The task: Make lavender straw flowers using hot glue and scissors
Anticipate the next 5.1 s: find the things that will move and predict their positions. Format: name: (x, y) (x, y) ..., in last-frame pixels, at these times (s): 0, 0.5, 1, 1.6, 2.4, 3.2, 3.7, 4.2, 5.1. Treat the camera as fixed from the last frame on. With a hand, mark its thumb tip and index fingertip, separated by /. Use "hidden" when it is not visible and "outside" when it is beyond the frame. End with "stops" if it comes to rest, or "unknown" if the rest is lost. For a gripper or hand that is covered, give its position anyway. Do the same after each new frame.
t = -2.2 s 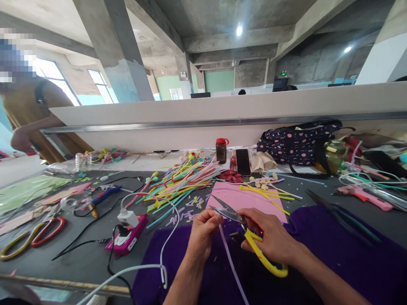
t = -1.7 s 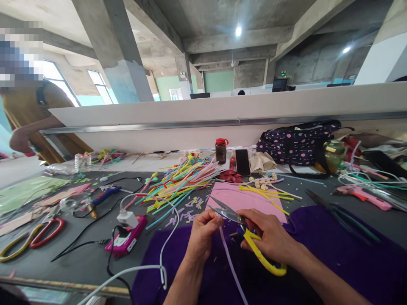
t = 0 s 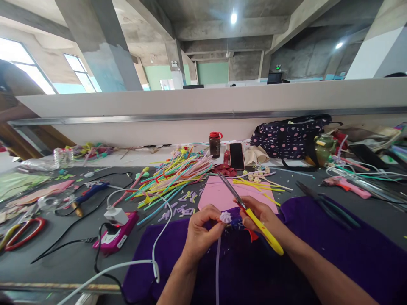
red and yellow handled scissors: (245, 208) (241, 212) (229, 213) (228, 213) (229, 214) (291, 217) (303, 229) stops
lavender straw flower: (223, 222) (218, 213) (214, 218) (214, 217) (215, 218) (208, 217) (226, 222) (225, 217) (224, 215)
left hand: (226, 223)/(226, 227) (221, 213)/(218, 218) (213, 210)/(211, 214) (214, 209)/(213, 212) (213, 208)/(210, 217) (209, 219)/(210, 224) (228, 224)/(227, 227) (226, 221)/(226, 225) (226, 219)/(226, 221)
right hand: (240, 221)/(234, 203) (236, 228)/(235, 203) (226, 227)/(227, 203) (226, 229)/(226, 204) (225, 229)/(226, 205) (289, 230)/(289, 209) (314, 238)/(303, 222) (228, 216)/(225, 205) (230, 212)/(224, 211)

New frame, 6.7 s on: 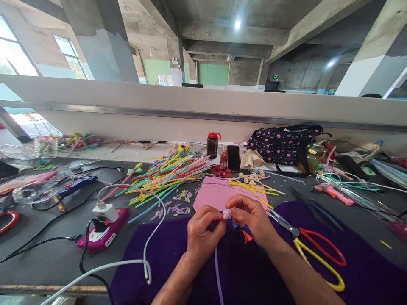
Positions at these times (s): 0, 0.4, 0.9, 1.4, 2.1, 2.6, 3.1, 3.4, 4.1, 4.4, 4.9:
lavender straw flower: (226, 216) (227, 217) (226, 218) (214, 210) (215, 207) (221, 207) (222, 204) (219, 207) (208, 205) stops
left hand: (223, 219)/(225, 222) (224, 219)/(226, 223) (224, 220)/(226, 223) (216, 210)/(215, 214) (216, 210)/(216, 213) (219, 212)/(223, 210) (213, 206)/(212, 221) (219, 212)/(219, 212) (208, 206)/(210, 211) (212, 211)/(212, 213) (214, 209)/(217, 210)
right hand: (231, 211)/(229, 209) (231, 211)/(229, 209) (231, 211)/(228, 210) (224, 212)/(221, 214) (215, 215)/(217, 219) (221, 213)/(225, 220) (223, 213)/(224, 218) (221, 216)/(221, 220) (215, 226)/(217, 232) stops

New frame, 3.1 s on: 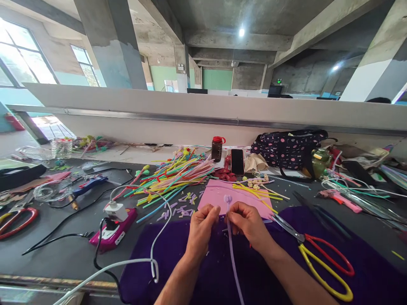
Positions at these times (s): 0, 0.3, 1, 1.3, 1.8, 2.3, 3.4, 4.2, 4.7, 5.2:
lavender straw flower: (228, 206) (224, 209) (214, 207) (213, 208) (214, 209) (219, 206) (231, 217) (232, 218) (219, 211) (219, 210)
left hand: (218, 208)/(217, 223) (225, 214)/(224, 214) (214, 208)/(216, 213) (218, 213)/(218, 214) (219, 211)/(223, 212) (223, 213)/(225, 212) (232, 222)/(229, 230) (234, 223)/(231, 229) (221, 214)/(223, 219) (221, 213)/(219, 215)
right hand: (228, 214)/(230, 220) (226, 218)/(226, 222) (221, 228)/(223, 233) (222, 227)/(224, 233) (222, 225)/(223, 233) (224, 224)/(224, 230) (241, 213)/(237, 210) (246, 204)/(244, 207) (244, 207)/(244, 204) (224, 226)/(221, 226)

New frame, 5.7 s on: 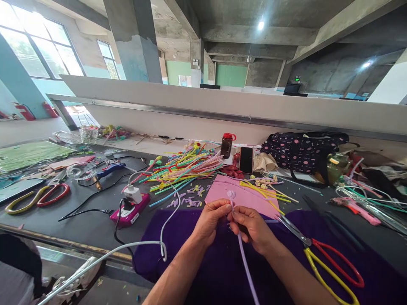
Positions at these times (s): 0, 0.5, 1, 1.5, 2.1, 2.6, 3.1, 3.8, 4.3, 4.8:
lavender straw flower: (231, 200) (229, 202) (228, 203) (224, 201) (222, 197) (221, 194) (229, 192) (234, 204) (234, 220) (219, 199)
left hand: (233, 206)/(234, 209) (230, 207)/(229, 212) (232, 207)/(231, 212) (228, 203)/(228, 207) (225, 198)/(226, 202) (225, 203)/(224, 204) (233, 197)/(230, 201) (236, 214)/(234, 217) (235, 232)/(234, 233) (221, 211)/(219, 214)
right hand: (233, 212)/(229, 221) (230, 214)/(228, 220) (231, 214)/(226, 221) (229, 216)/(226, 224) (253, 202)/(248, 202) (257, 203)/(253, 205) (235, 223)/(233, 234) (233, 231)/(232, 234) (237, 229)/(236, 233) (232, 233)/(232, 233)

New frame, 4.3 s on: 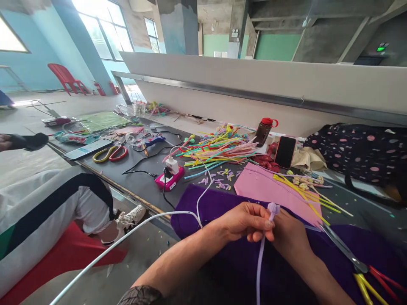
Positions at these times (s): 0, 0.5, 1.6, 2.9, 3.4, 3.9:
lavender straw flower: (272, 213) (260, 187) (245, 188) (247, 243) (222, 200) (243, 191)
black power cord: (170, 204) (170, 204) (195, 265) hidden (238, 220) (242, 217)
left hand: (273, 226)/(270, 226) (262, 201)/(258, 203) (248, 202)/(243, 203) (246, 261)/(244, 259) (223, 211)/(219, 213) (244, 203)/(240, 204)
right hand: (267, 220)/(265, 224) (262, 223)/(261, 223) (194, 277)/(189, 274) unknown

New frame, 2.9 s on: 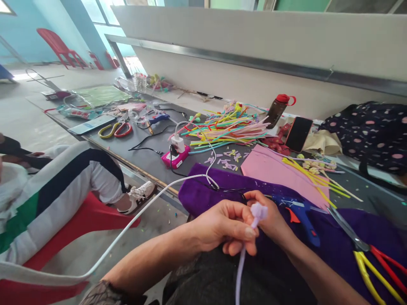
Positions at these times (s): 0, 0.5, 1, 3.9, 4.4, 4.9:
lavender straw flower: (256, 219) (231, 177) (253, 170) (207, 158) (216, 181) (262, 198)
blue hot glue gun: (298, 213) (298, 213) (298, 213) hidden (279, 174) (281, 170)
black power cord: hidden (247, 197) (252, 195) (230, 180) stops
left hand: (255, 234)/(253, 233) (232, 188)/(227, 189) (255, 181)/(250, 182) (211, 163)/(209, 165) (217, 187)/(215, 191) (261, 205)/(258, 209)

